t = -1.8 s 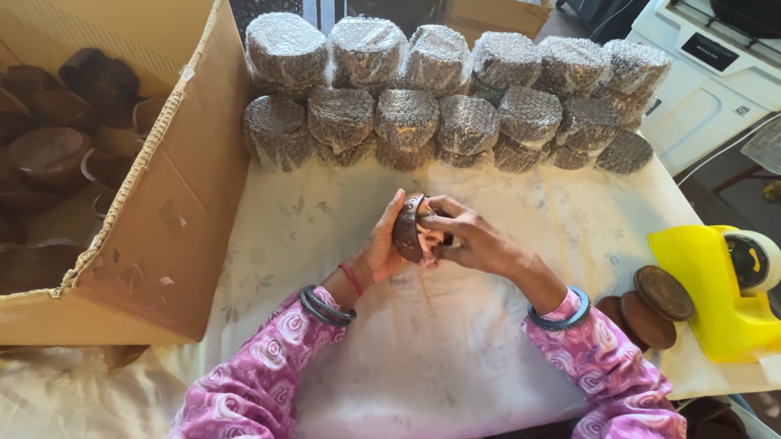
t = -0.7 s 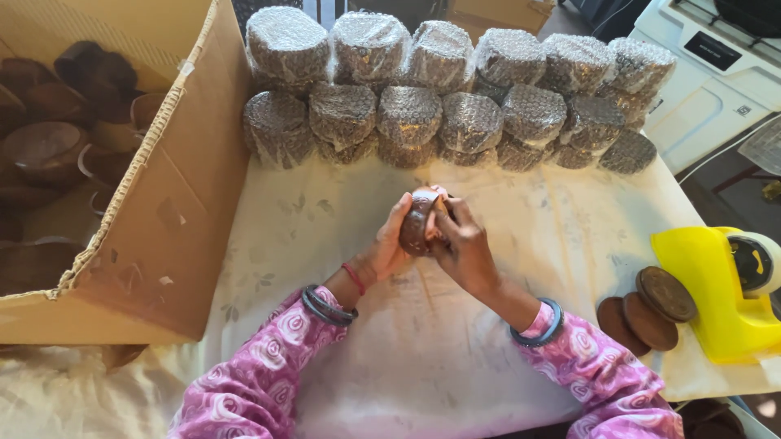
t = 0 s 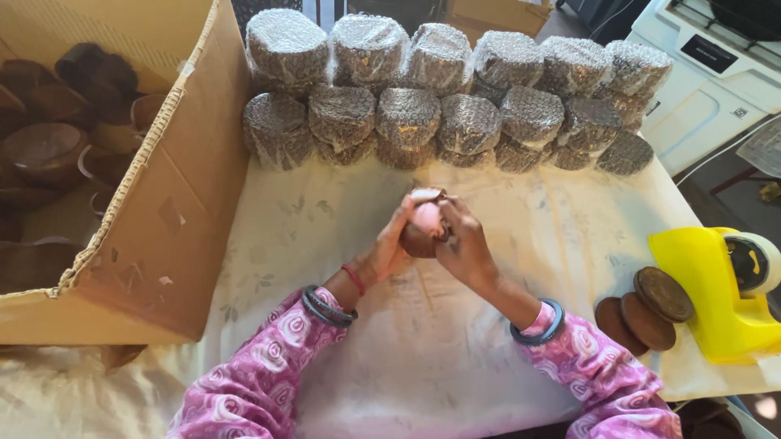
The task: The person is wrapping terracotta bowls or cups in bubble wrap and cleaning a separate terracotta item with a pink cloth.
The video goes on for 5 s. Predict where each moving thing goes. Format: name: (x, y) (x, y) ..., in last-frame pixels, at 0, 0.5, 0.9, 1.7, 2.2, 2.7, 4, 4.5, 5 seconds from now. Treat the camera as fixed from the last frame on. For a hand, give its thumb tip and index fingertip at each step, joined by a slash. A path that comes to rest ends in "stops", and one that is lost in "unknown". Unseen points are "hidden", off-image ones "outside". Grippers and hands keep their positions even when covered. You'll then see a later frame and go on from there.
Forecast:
pink cloth: (427, 218) (442, 223) (422, 236) (452, 195) (469, 185) (450, 199) (435, 238) (437, 227) (456, 193)
left hand: (406, 196)/(439, 199) (412, 199)/(424, 182) (401, 189)/(432, 198) (420, 206)/(442, 209) (409, 197)/(430, 194) (429, 215)/(433, 190) (404, 194)/(431, 194) (416, 214)/(432, 196) (407, 202)/(428, 184)
right hand: (440, 233)/(429, 206) (438, 234)/(431, 204) (438, 238)/(425, 220) (445, 210)/(450, 184) (453, 198)/(463, 171) (444, 214)/(441, 185) (433, 240)/(418, 204) (436, 235)/(426, 216) (453, 207)/(459, 182)

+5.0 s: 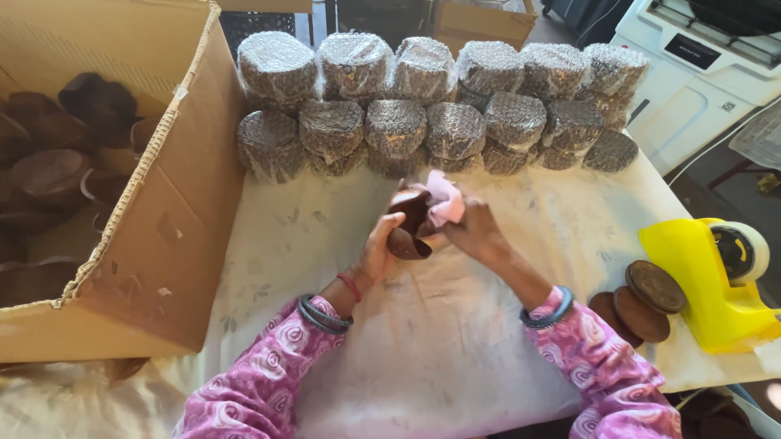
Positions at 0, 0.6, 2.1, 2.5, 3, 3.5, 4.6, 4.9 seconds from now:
small brown terracotta bowl: (409, 227) (413, 228) (421, 240) (405, 228) (413, 231) (408, 225) (417, 232) (415, 229)
pink cloth: (444, 200) (446, 205) (441, 207) (430, 212) (428, 257) (455, 200) (424, 251) (431, 237)
left hand: (396, 211)/(416, 193) (397, 205)/(419, 199) (411, 215)/(435, 215) (392, 203)/(416, 202) (409, 216)/(412, 188) (398, 211)/(409, 187) (414, 221)/(419, 190) (410, 219)/(417, 189)
right hand: (442, 213)/(446, 189) (438, 220)/(447, 192) (442, 218)/(446, 194) (444, 234)/(437, 199) (429, 256)/(419, 241) (453, 215)/(454, 200) (425, 250)/(420, 219) (426, 255)/(422, 236)

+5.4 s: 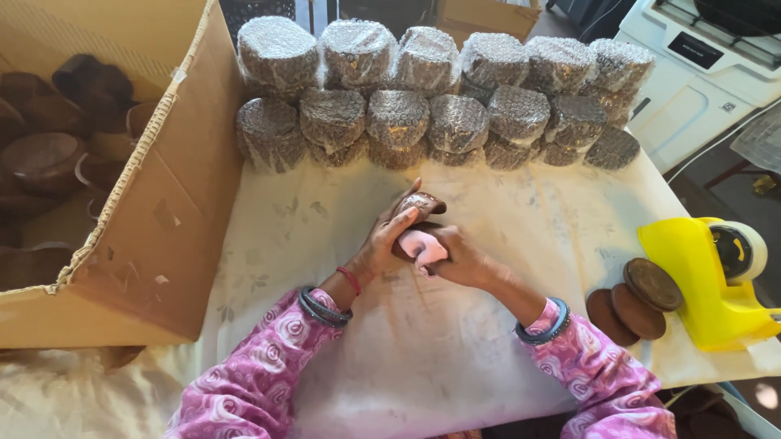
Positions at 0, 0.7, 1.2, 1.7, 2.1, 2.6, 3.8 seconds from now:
small brown terracotta bowl: (417, 224) (413, 224) (419, 225) (423, 234) (432, 237) (435, 232) (416, 221)
pink cloth: (423, 248) (437, 227) (425, 252) (446, 205) (457, 206) (461, 199) (477, 225)
left hand: (412, 210)/(425, 187) (409, 202)/(419, 181) (415, 210)/(422, 182) (418, 210)/(433, 196) (423, 217)/(432, 190) (425, 220)/(447, 221) (386, 199)/(413, 196)
right hand: (424, 262)/(413, 242) (429, 237)/(420, 217) (432, 258)/(412, 235) (450, 221)/(451, 190) (446, 223)/(459, 191) (454, 217)/(464, 183) (477, 247)/(464, 230)

